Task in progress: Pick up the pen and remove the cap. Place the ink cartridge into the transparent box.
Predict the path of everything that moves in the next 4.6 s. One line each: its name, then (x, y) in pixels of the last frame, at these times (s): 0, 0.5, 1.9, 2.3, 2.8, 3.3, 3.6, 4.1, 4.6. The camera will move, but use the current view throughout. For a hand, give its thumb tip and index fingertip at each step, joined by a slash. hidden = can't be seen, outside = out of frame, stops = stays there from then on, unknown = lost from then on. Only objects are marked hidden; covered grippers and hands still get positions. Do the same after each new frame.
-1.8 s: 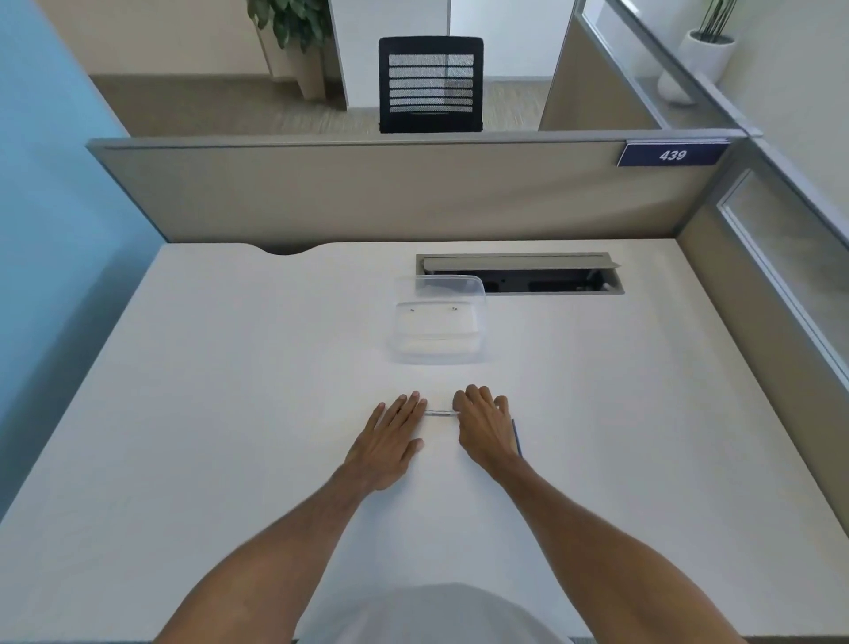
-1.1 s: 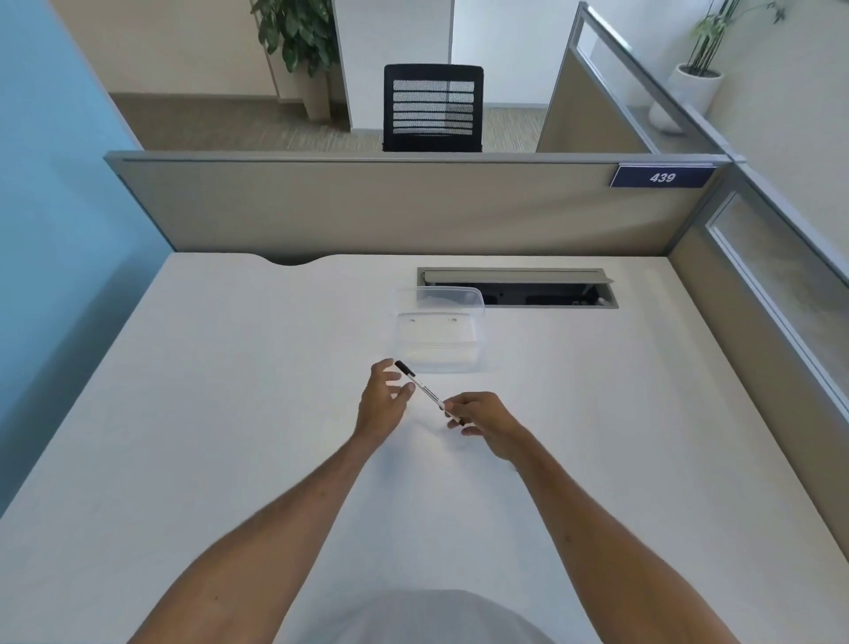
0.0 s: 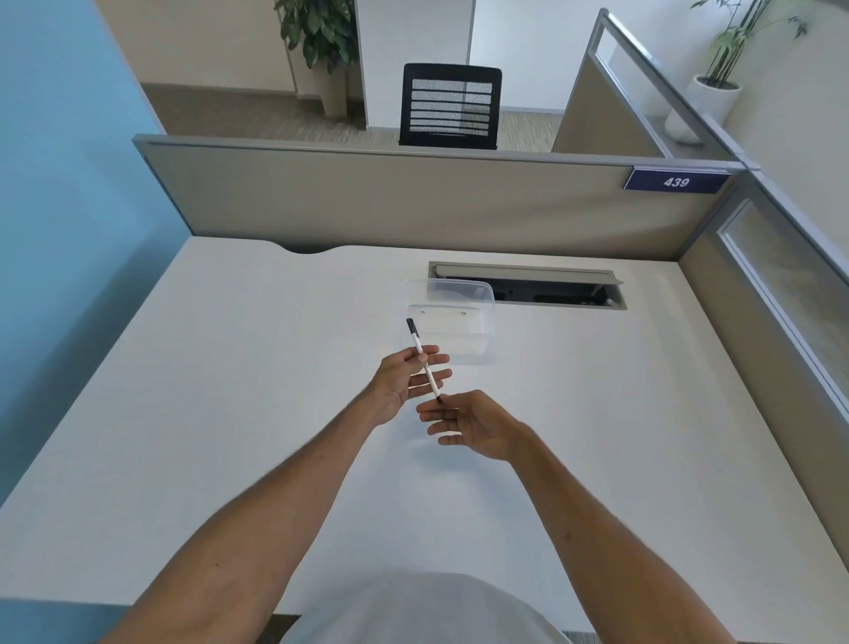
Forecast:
white pen with black end: (424, 361) (423, 365) (414, 364) (407, 366) (401, 379) (399, 385) (397, 385) (392, 387) (410, 384)
short black pen cap: hidden hidden hidden hidden (446, 398) (486, 395) (484, 396) (483, 393) hidden
left hand: (423, 362)/(433, 361) (418, 366)/(432, 365) (419, 370)/(426, 368) (413, 372)/(421, 367) (406, 376)/(410, 373) (403, 391)/(402, 383) (399, 391)/(399, 383) (396, 392)/(398, 388) (409, 392)/(413, 390)
right hand: (441, 403)/(419, 414) (435, 404)/(416, 415) (436, 392)/(432, 416) (444, 397)/(436, 412) (461, 402)/(459, 405) (501, 404)/(497, 403) (498, 402)/(498, 401) (500, 393)/(497, 400) (496, 404)/(485, 405)

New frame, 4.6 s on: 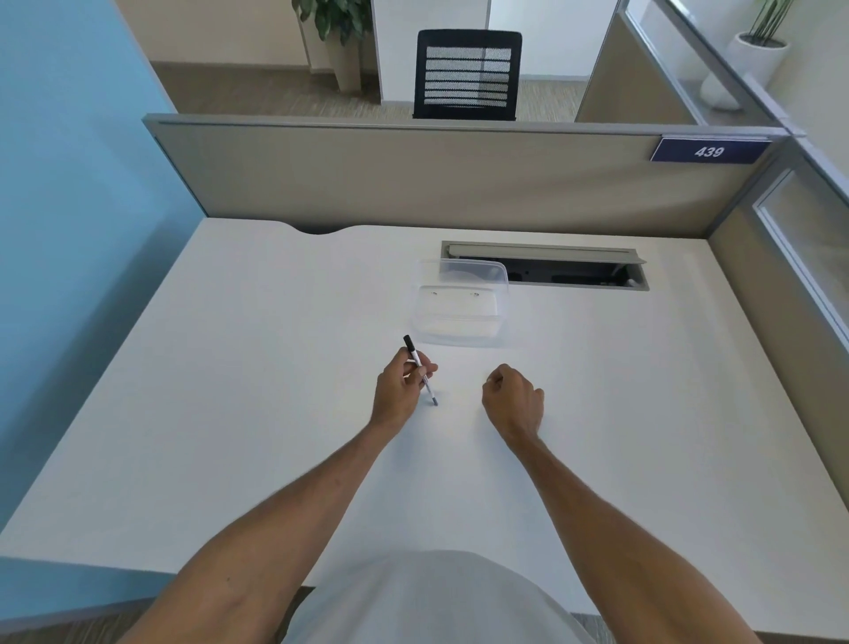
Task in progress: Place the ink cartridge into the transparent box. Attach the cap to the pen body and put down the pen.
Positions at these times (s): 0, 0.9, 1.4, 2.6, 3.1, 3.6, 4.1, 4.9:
white pen with black end: (419, 367) (380, 320) (377, 347) (384, 346) (383, 344) (403, 351) (439, 369) (446, 373)
thin dark ink cartridge: (434, 401) (430, 397) (424, 385) (442, 289) (420, 299) stops
left hand: (419, 374)/(423, 373) (383, 327)/(387, 321) (378, 349)/(383, 346) (385, 348)/(391, 344) (386, 345)/(390, 342) (406, 355)/(411, 348) (440, 376)/(441, 369) (451, 378)/(451, 368)
right hand: (507, 387)/(497, 388) (477, 378)/(470, 380) (431, 386)/(439, 386) (450, 287)/(449, 289) (451, 285)/(451, 287) (494, 307)/(489, 310) (547, 406)/(544, 406) (539, 419)/(537, 423)

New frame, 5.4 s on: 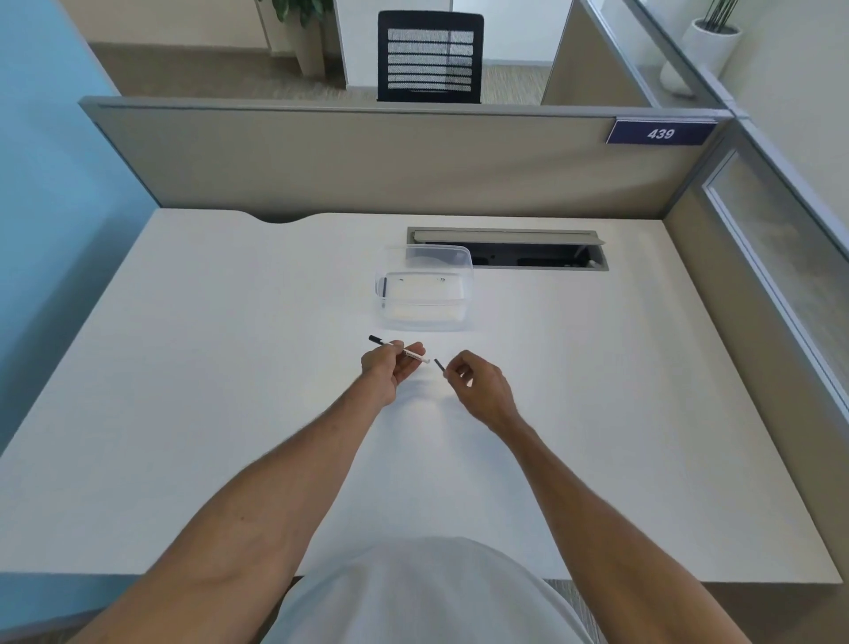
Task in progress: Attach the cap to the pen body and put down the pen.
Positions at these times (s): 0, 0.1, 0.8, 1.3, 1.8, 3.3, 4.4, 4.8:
short black pen cap: hidden hidden hidden hidden hidden (454, 362) (432, 350) (433, 351)
thin dark ink cartridge: (442, 368) (437, 365) (436, 368) (433, 349) hidden hidden hidden hidden
right hand: (452, 372)/(455, 377) (447, 371)/(450, 375) (444, 369)/(447, 371) (431, 355)/(423, 344) (462, 353)/(441, 338) (471, 365)/(471, 369) (449, 355)/(449, 358) (448, 357)/(449, 357)

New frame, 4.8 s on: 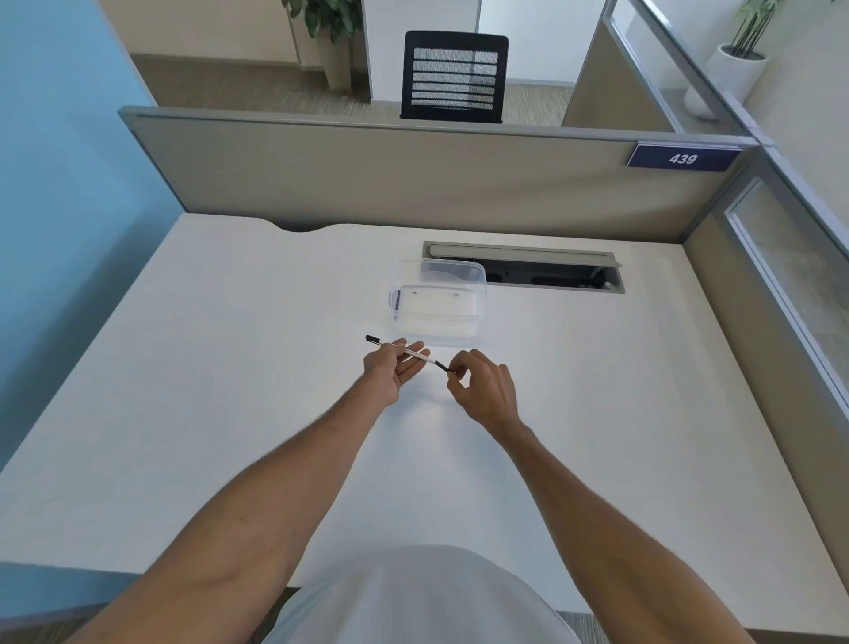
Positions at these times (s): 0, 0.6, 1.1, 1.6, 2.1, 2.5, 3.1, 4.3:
white pen with black end: (402, 349) (403, 352) (411, 349) (456, 354) (478, 368) (488, 374) (488, 375) (437, 374)
short black pen cap: (443, 367) (443, 366) (469, 352) (494, 338) (508, 344) (517, 343) hidden (470, 375)
left hand: (403, 355)/(406, 350) (404, 356)/(406, 350) (414, 352)/(417, 348) (430, 367)/(434, 366) (455, 392)/(460, 393) (465, 397)/(470, 402) (465, 396)/(472, 401) (399, 368)/(408, 365)
right hand: (458, 373)/(458, 374) (451, 371)/(453, 359) (448, 362)/(450, 361) (486, 342)/(482, 351) (521, 331)/(482, 338) (510, 335)/(504, 359) (509, 342)/(513, 361) (469, 377)/(464, 372)

